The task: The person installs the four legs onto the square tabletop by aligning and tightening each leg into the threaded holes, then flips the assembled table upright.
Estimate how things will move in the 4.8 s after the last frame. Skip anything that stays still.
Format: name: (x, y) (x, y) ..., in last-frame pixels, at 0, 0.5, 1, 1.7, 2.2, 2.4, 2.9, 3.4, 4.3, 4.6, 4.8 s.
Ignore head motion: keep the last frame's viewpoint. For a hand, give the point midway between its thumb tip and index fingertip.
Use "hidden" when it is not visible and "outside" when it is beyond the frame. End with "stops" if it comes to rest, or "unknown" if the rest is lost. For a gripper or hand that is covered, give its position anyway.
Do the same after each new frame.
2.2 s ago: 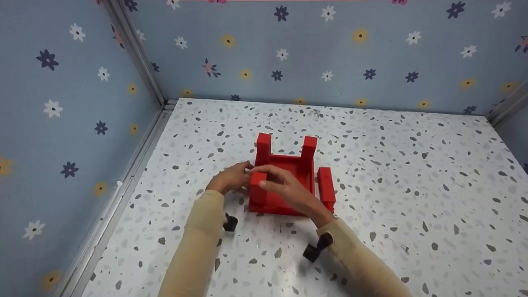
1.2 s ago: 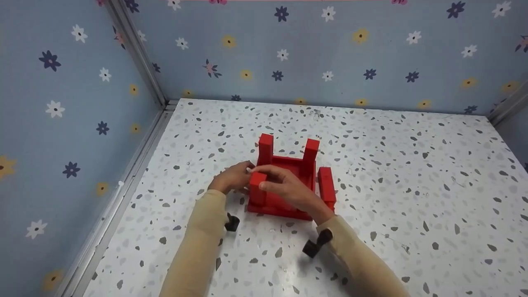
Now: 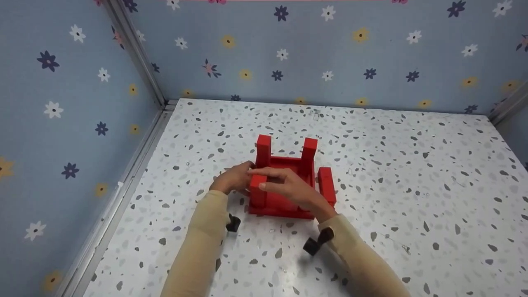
red table leg: (327, 188) (327, 188) (327, 188) (327, 188) (327, 188) (327, 188) (328, 190) (330, 184) (320, 177) (313, 182) (311, 185)
right hand: (249, 176) (254, 172) (290, 152) (322, 151) (325, 161) (322, 166) (318, 174) (324, 164) (319, 156) (312, 164) (310, 169)

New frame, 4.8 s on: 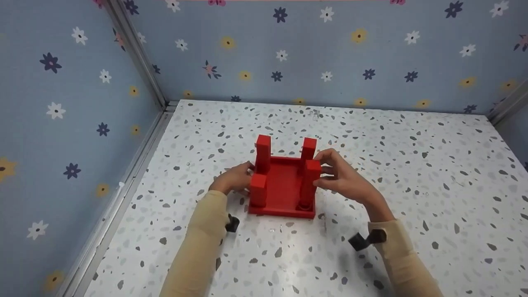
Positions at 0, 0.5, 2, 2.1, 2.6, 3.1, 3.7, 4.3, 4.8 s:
right hand: (309, 168) (307, 182) (300, 175) (301, 173) (303, 178) (302, 178) (302, 176) (302, 180) (300, 175)

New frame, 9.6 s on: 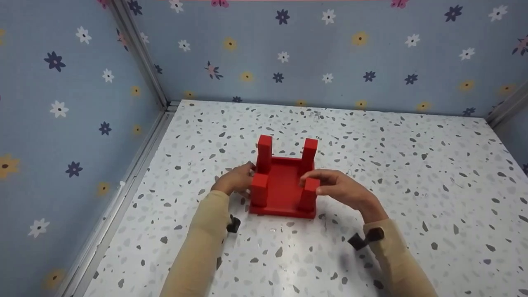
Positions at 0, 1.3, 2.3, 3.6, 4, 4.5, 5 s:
red square tabletop: (285, 187) (285, 187) (285, 186) (287, 185) (288, 183) (293, 175) (298, 164)
red table leg: (260, 190) (260, 190) (259, 190) (260, 194) (261, 194) (264, 198) (268, 201)
red table leg: (309, 195) (309, 195) (309, 195) (310, 201) (311, 201) (318, 206) (320, 205)
left hand: (255, 173) (255, 173) (255, 172) (254, 171) (255, 169) (258, 159) (261, 151)
right hand: (302, 181) (310, 171) (309, 173) (311, 175) (313, 173) (317, 162) (325, 153)

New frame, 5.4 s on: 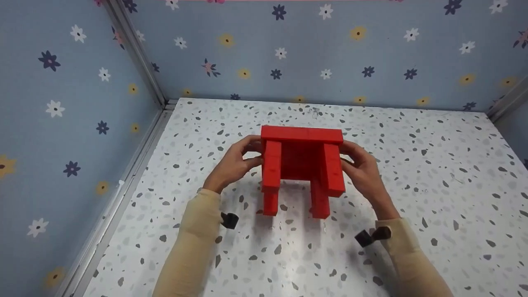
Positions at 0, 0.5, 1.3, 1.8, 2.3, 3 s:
red table leg: (319, 199) (320, 194) (316, 178) hidden hidden hidden

